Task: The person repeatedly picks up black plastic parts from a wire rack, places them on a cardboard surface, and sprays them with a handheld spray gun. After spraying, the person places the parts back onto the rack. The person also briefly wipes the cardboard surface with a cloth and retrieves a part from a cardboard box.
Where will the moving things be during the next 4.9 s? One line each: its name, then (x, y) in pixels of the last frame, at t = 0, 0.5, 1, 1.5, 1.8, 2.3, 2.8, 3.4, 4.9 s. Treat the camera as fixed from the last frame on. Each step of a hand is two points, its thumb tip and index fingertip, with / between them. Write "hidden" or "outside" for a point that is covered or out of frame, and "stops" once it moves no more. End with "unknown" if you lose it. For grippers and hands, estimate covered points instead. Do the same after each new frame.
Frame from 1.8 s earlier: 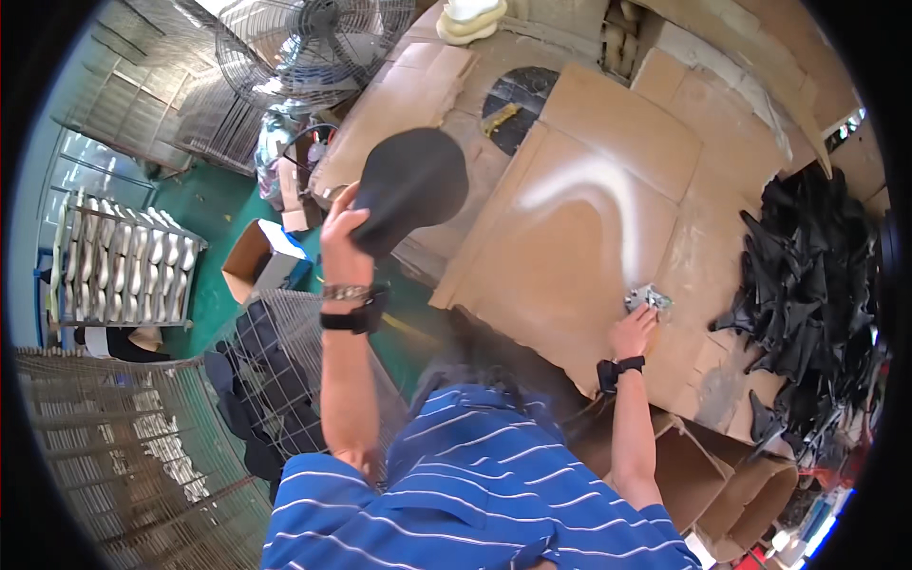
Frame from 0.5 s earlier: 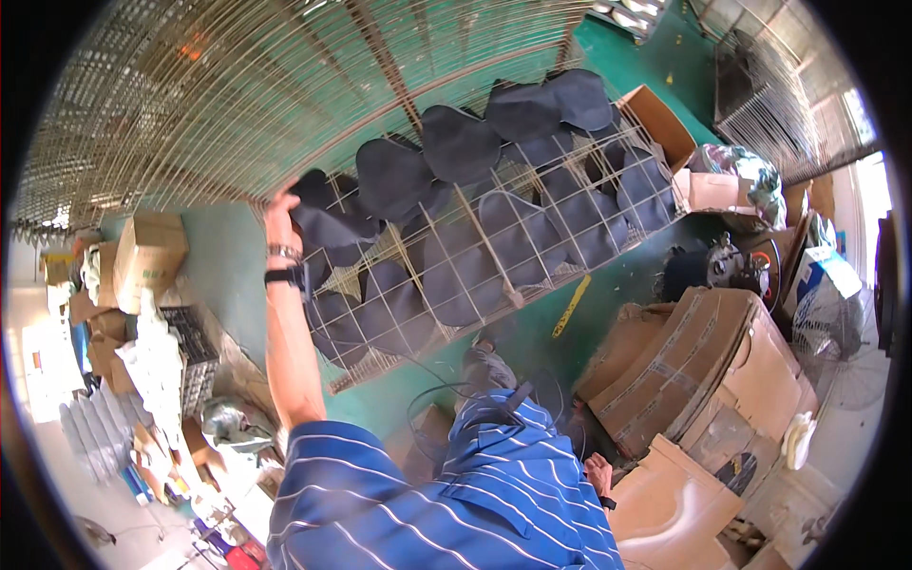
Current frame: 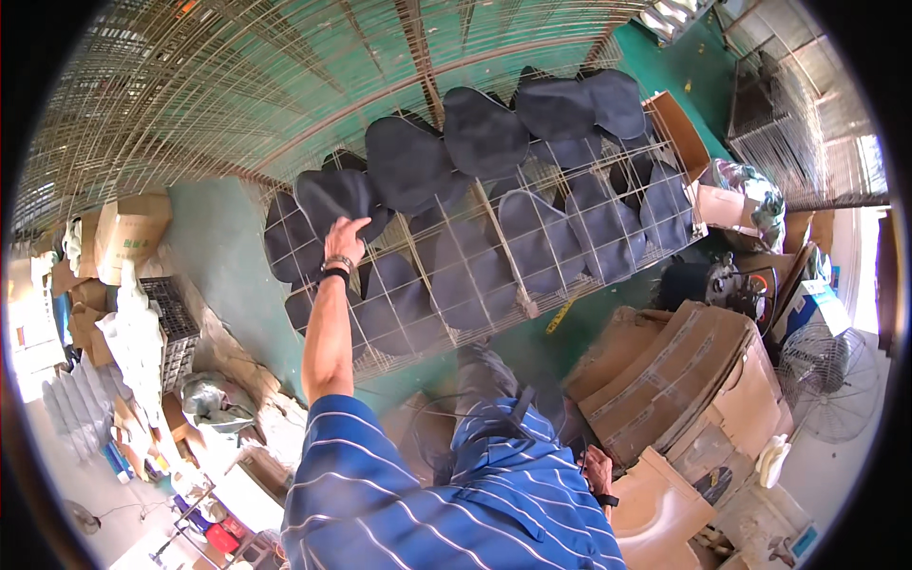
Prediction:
black rounded seat-shaped piece: (339, 199) (350, 205) (572, 270) (572, 270) hidden hidden hidden hidden hidden
left hand: (354, 237)/(365, 219) (367, 233)/(371, 216) (419, 218)/(413, 206) (569, 306)/(576, 302) (620, 369)/(624, 363) (663, 437)/(662, 429) (657, 451)/(649, 437) (671, 322)/(658, 318) (718, 239)/(714, 230)
right hand: (585, 454)/(590, 447) (573, 460)/(577, 452) (549, 467)/(551, 461) (573, 494)/(573, 490) (590, 494)/(591, 489) (604, 505)/(598, 503) (596, 487)/(591, 485) (655, 437)/(651, 437) (742, 286)/(742, 290)

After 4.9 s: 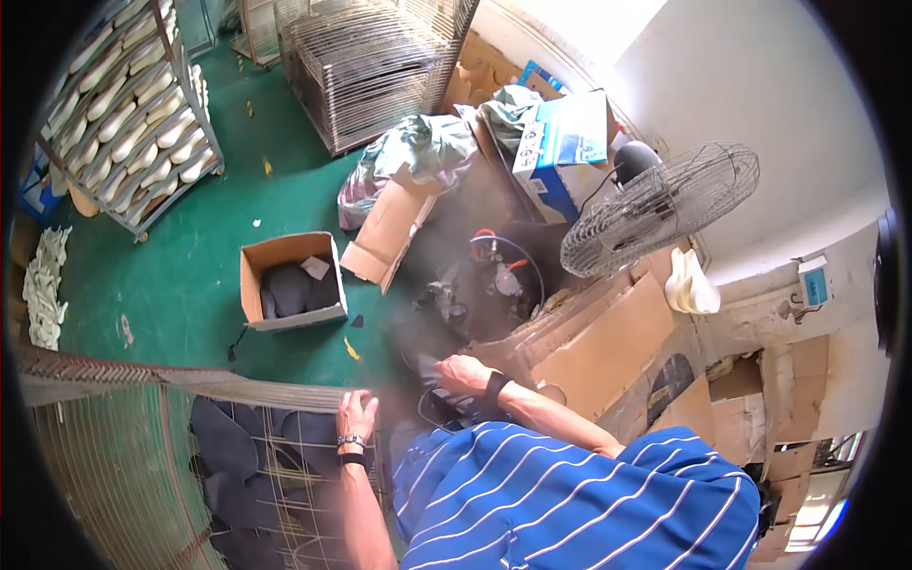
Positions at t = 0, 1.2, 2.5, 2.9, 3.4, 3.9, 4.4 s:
flattened corrugated cardboard sheets: (492, 152) (492, 152) (509, 155) stops
left hand: (374, 402)/(366, 395) (363, 225)/(363, 228) (515, 144)/(520, 149) (512, 133)/(520, 139) stops
right hand: (441, 378)/(446, 377) (470, 204)/(475, 204) (521, 207)/(523, 203) (509, 221)/(509, 219) (490, 166)/(489, 163) (509, 221)/(511, 219) (501, 219)/(499, 216)

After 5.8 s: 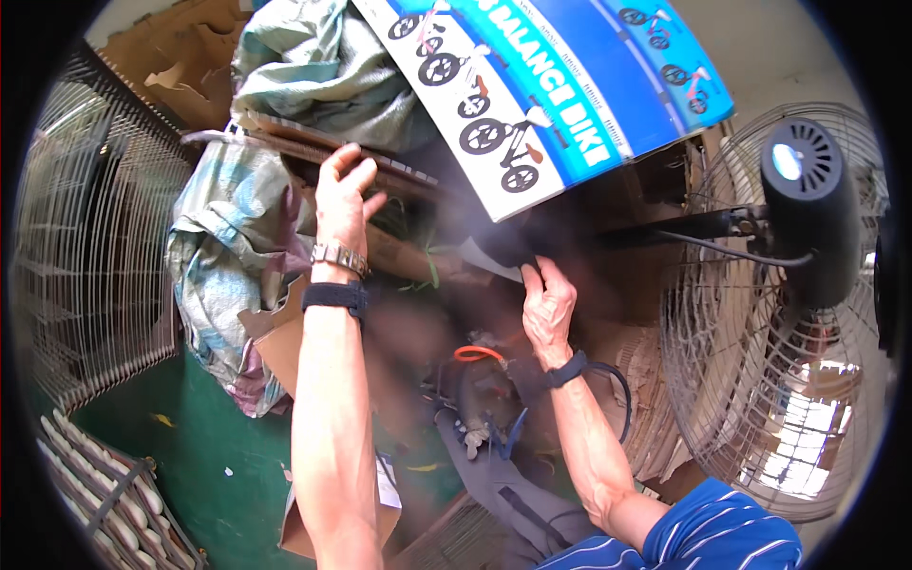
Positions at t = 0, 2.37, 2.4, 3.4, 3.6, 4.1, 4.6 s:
black pointed fabric scrap: (502, 251) (732, 404) (731, 404) (718, 415) (735, 401) (724, 418) (723, 422)
left hand: (366, 166)/(355, 152) (713, 424)/(714, 419) stops
right hand: (528, 268)/(528, 259) (726, 407)/(727, 405) (723, 413)/(725, 411) (718, 420)/(718, 416) (737, 405)/(738, 401) (727, 424)/(728, 417) (723, 429)/(727, 415)

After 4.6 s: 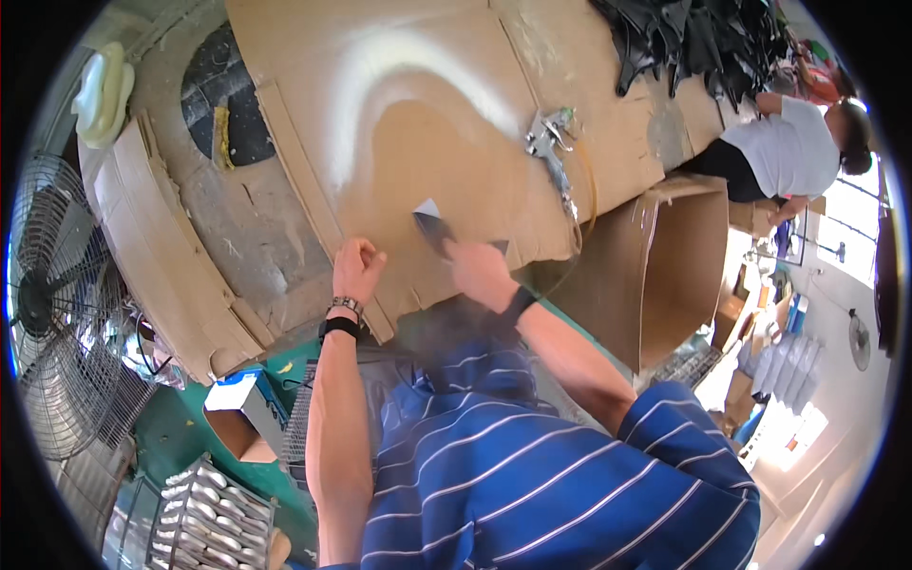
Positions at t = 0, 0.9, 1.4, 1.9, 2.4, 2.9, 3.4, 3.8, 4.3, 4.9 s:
black pointed fabric scrap: (443, 237) (462, 211) (447, 213) (472, 194) (456, 189) (498, 136) (465, 182) (455, 230) (450, 212) (457, 236)
right hand: (462, 248)/(455, 217) (474, 249)/(473, 220) (458, 257)/(451, 227) (472, 238)/(471, 200) (465, 226)/(464, 190) (489, 204)/(492, 162) (497, 217)/(487, 186) (469, 274)/(460, 240) (464, 265)/(456, 230) (471, 275)/(460, 241)

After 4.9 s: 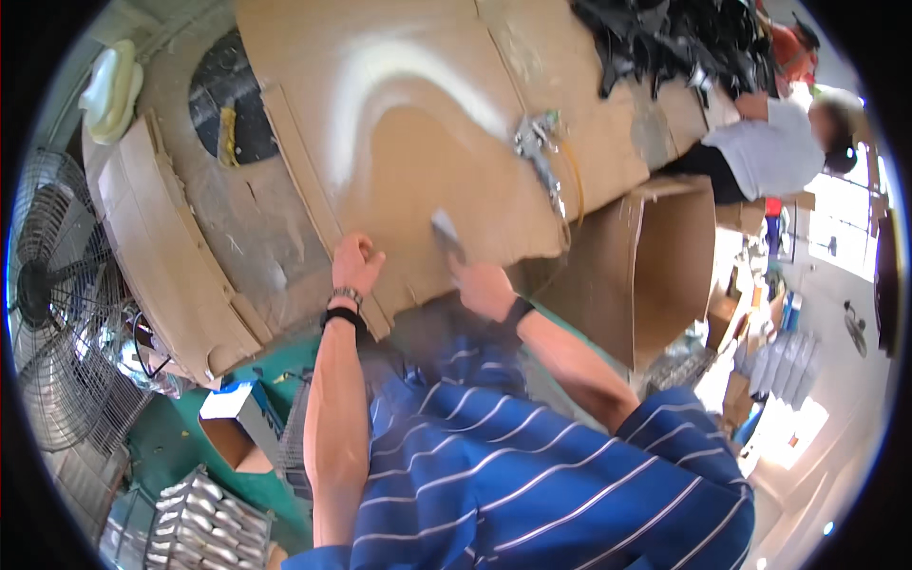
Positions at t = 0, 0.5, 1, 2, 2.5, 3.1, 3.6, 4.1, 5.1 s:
black pointed fabric scrap: (450, 242) (447, 253) (466, 224) (393, 232) (138, 148) (142, 152) (142, 152) (142, 152) hidden
left hand: (378, 264)/(366, 253) (380, 260)/(368, 249) (380, 261)/(368, 250) (320, 285)/(324, 285) (342, 411)/(341, 409) (370, 384)/(371, 383) (329, 413)/(328, 410) (308, 490)/(306, 488) (279, 494)/(289, 497)
right hand: (464, 277)/(454, 244) (467, 279)/(452, 247) (479, 263)/(474, 232) (401, 268)/(409, 259) (131, 212)/(102, 188) (425, 254)/(419, 251) (373, 328)/(369, 318) (278, 366)/(278, 358) (232, 428)/(232, 428)

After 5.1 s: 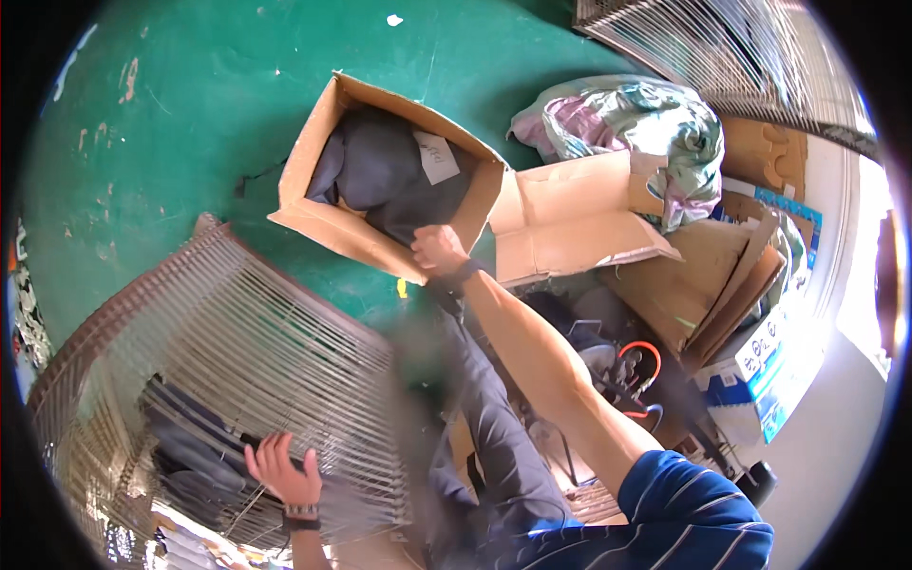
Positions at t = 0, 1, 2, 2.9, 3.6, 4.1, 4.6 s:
black rounded seat-shaped piece: (378, 160) (378, 159) (371, 164) (368, 159) (368, 158) (360, 163) (337, 283)
left hand: (310, 448)/(284, 434) (311, 451)/(292, 438) (315, 456)/(300, 448) (313, 449)/(298, 444) (313, 446)/(298, 445) (313, 445)/(297, 442) (313, 441)/(295, 437)
right hand: (426, 232)/(428, 239) (402, 163)/(426, 146) (396, 157)/(421, 145) (397, 157)/(414, 140) (401, 154)/(412, 135) (378, 161)/(387, 147) (374, 339)/(389, 310)

